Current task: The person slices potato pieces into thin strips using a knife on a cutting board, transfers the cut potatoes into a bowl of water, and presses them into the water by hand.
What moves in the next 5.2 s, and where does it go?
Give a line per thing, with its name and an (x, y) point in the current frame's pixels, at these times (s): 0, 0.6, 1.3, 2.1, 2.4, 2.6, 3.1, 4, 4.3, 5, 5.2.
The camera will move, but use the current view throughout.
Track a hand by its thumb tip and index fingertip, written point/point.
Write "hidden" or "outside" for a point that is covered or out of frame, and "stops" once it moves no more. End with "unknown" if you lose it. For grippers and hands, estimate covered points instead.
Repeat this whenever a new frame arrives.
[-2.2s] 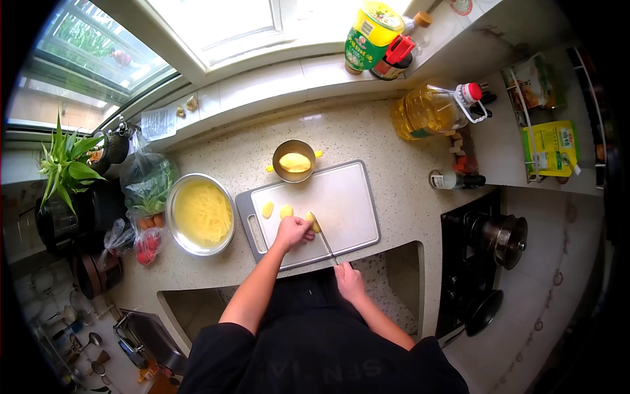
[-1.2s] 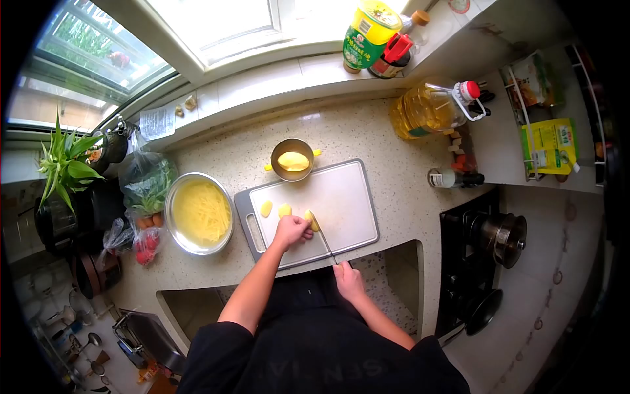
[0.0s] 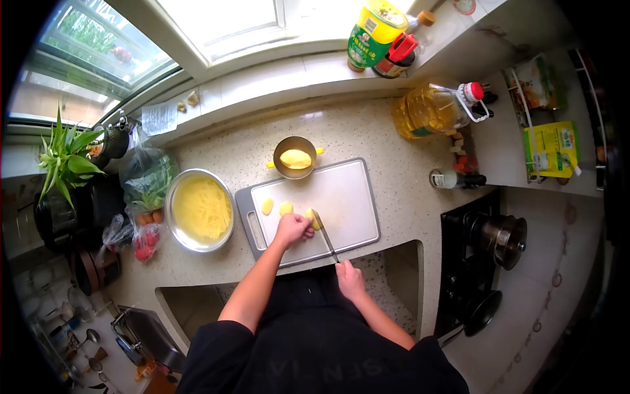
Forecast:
steel cleaver: (325, 234) (324, 236) (324, 233) (325, 236) (323, 234) (323, 233) (334, 227) (231, 240) (223, 240) (219, 256) (230, 254)
bunch of thin potato strips: hidden hidden hidden hidden hidden hidden hidden (213, 234) (204, 232) (173, 225) (155, 235)
right hand: (337, 264)/(342, 269) (336, 265)/(341, 268) (336, 262)/(342, 266) (335, 264)/(341, 268) (335, 264)/(340, 267) (335, 262)/(340, 265) (341, 257)/(347, 260) (258, 263)/(266, 253) (247, 264)/(255, 254) (248, 277)/(252, 265) (255, 279)/(267, 271)

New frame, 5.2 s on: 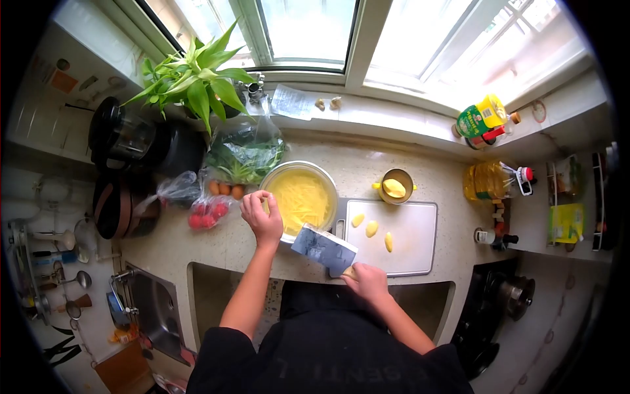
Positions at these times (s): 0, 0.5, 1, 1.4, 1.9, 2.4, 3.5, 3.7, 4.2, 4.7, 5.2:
steel cleaver: (325, 250) (389, 240) (402, 255) (398, 255) (395, 259) hidden (398, 252) stops
bunch of thin potato strips: (267, 207) (301, 214) hidden hidden hidden hidden hidden hidden hidden hidden hidden
left hand: (271, 196)/(268, 196) (296, 210)/(300, 212) (384, 243)/(377, 250) (390, 240)/(384, 250) stops
right hand: (343, 277)/(356, 273) (394, 270)/(383, 277) (405, 282)/(406, 287) (405, 279)/(404, 285) (400, 282)/(400, 287) unknown

